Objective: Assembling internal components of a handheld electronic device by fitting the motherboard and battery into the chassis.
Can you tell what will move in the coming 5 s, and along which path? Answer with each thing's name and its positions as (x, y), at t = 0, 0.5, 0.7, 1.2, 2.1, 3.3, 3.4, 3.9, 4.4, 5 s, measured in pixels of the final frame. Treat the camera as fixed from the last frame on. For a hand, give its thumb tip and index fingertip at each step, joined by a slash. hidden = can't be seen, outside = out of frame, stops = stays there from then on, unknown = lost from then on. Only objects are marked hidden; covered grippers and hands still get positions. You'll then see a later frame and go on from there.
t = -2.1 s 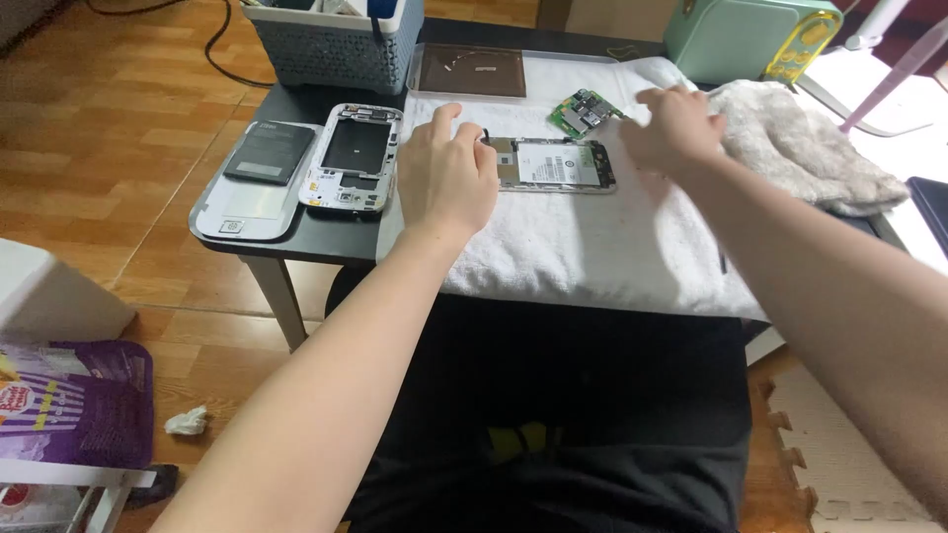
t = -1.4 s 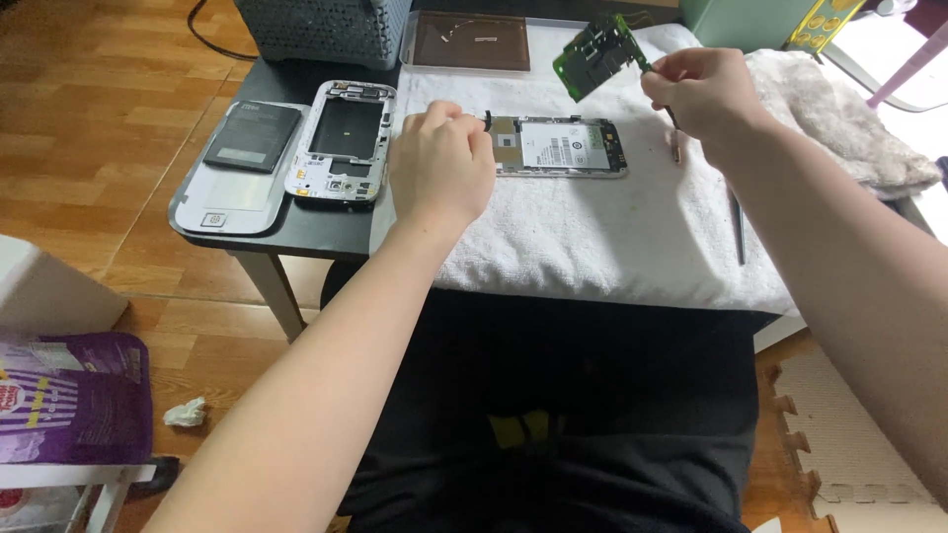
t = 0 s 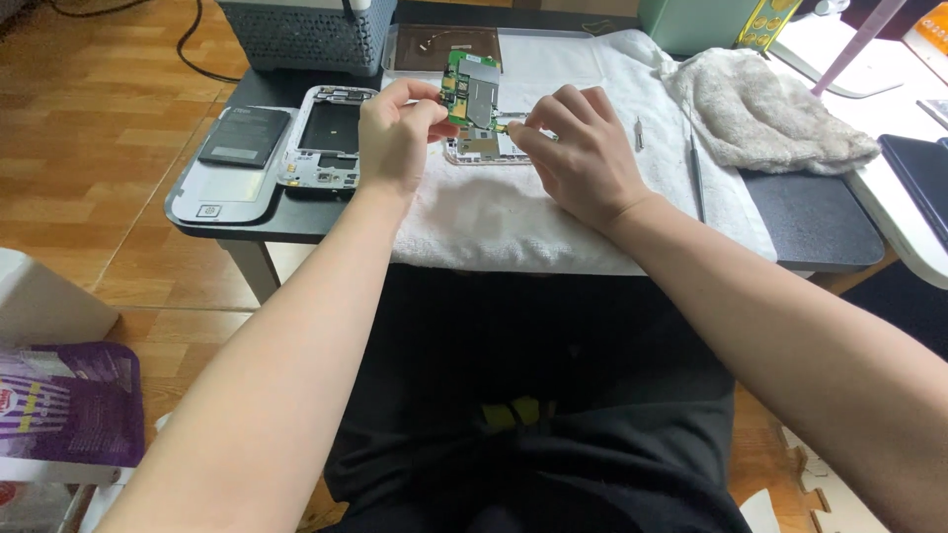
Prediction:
green L-shaped phone motherboard: (472, 92) (473, 95) (474, 94) (477, 88) (483, 80) (487, 140) stops
left hand: (440, 110)/(449, 104) (432, 107)/(449, 109) (437, 109)/(447, 106) (446, 111)/(452, 103) (448, 107)/(454, 93) (461, 105)/(459, 90) stops
right hand: (522, 127)/(515, 136) (523, 129)/(519, 136) (525, 129)/(518, 140) (523, 129)/(525, 136) (535, 130)/(541, 127) (546, 121)/(556, 118) stops

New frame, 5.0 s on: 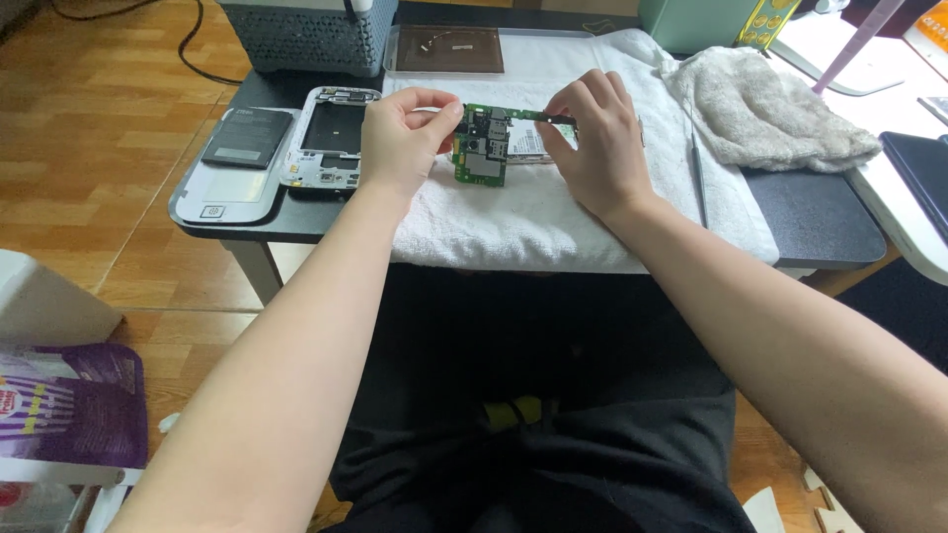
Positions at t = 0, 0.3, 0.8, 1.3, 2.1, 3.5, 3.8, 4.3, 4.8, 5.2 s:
left hand: (461, 106)/(460, 107) (452, 103)/(449, 99) (439, 99)/(431, 95) (444, 100)/(436, 98) (449, 103)/(444, 97) (444, 106)/(444, 102) (444, 113)/(441, 100) (443, 100)/(447, 98) (440, 111)/(445, 103) (442, 111)/(444, 98)

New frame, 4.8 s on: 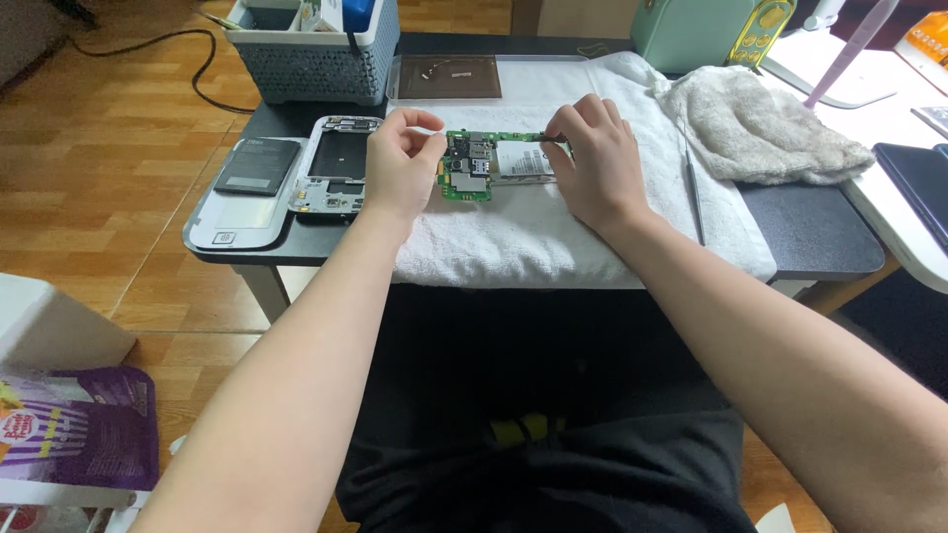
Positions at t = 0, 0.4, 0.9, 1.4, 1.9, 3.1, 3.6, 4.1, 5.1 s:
green L-shaped phone motherboard: (471, 161) (472, 160) (472, 161) (473, 162) (473, 164) (469, 140) (463, 117) (466, 110) (469, 105)
left hand: (440, 136)/(444, 129) (441, 137)/(443, 124) (439, 136)/(445, 125) (441, 138)/(448, 125) (442, 138)/(445, 125) (445, 145)/(454, 124) (444, 137)/(450, 135) (451, 141)/(456, 147) (442, 143)/(453, 124)

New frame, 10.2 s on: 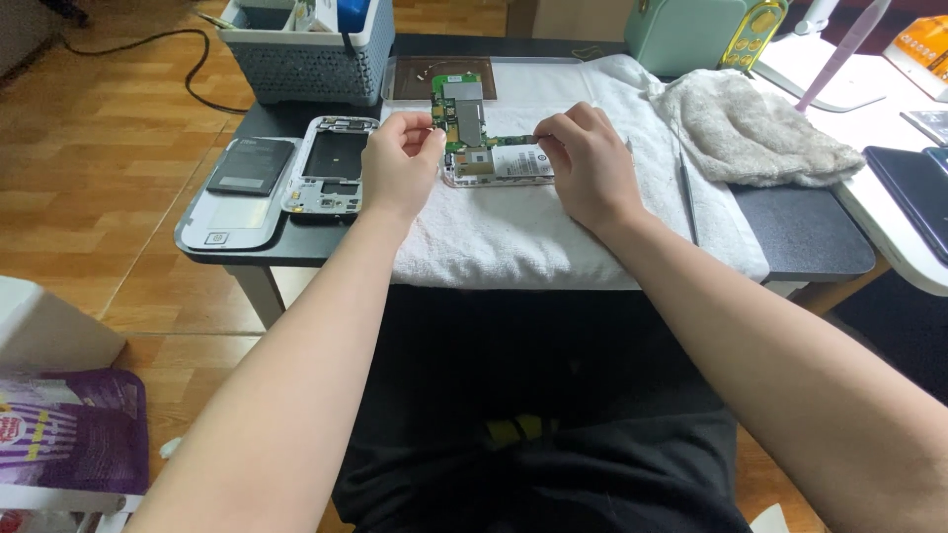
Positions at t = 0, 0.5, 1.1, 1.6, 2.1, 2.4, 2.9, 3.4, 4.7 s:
green L-shaped phone motherboard: (461, 113) (460, 113) (461, 112) (461, 113) (461, 112) (461, 112) (464, 108) (472, 109) (478, 148)
left hand: (440, 133)/(433, 121) (441, 140)/(433, 128) (438, 133)/(432, 122) (440, 139)/(433, 125) (440, 137)/(433, 122) (441, 141)/(434, 126) (441, 131)/(439, 118) (442, 129)/(451, 113) (430, 151)/(458, 125)

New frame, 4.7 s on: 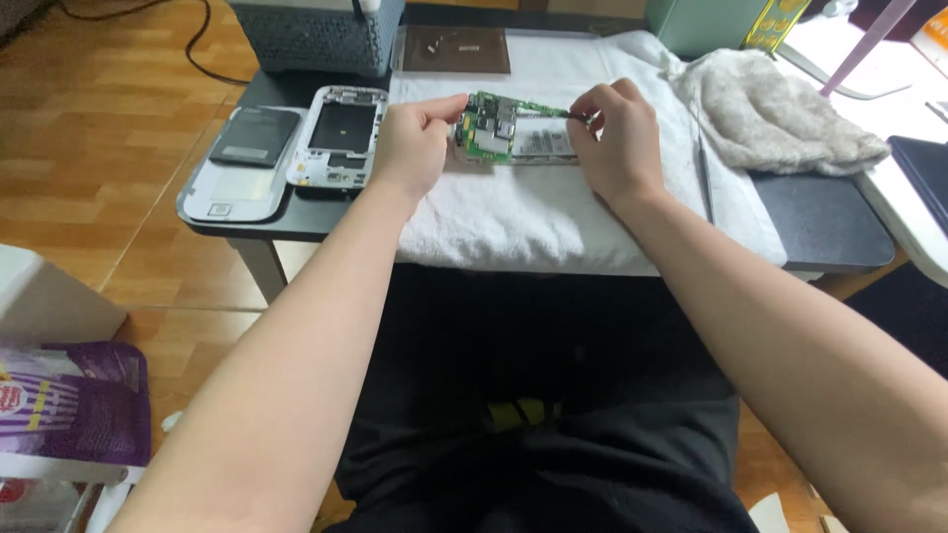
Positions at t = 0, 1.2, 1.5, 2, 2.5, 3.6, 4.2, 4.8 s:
green L-shaped phone motherboard: (490, 124) (490, 116) (491, 116) (484, 114) (483, 114) (482, 107) stops
left hand: (441, 125)/(470, 99) (439, 122)/(458, 91) (464, 113)/(468, 96) (454, 114)/(456, 92) (454, 112)/(453, 84) (452, 143)/(462, 65) stops
right hand: (576, 121)/(573, 119) (580, 118)/(578, 116) (579, 117)/(579, 114) (576, 112)/(583, 85) (595, 105)/(595, 103) (597, 107)/(596, 104) (600, 97)/(600, 91) (601, 98)/(601, 93)

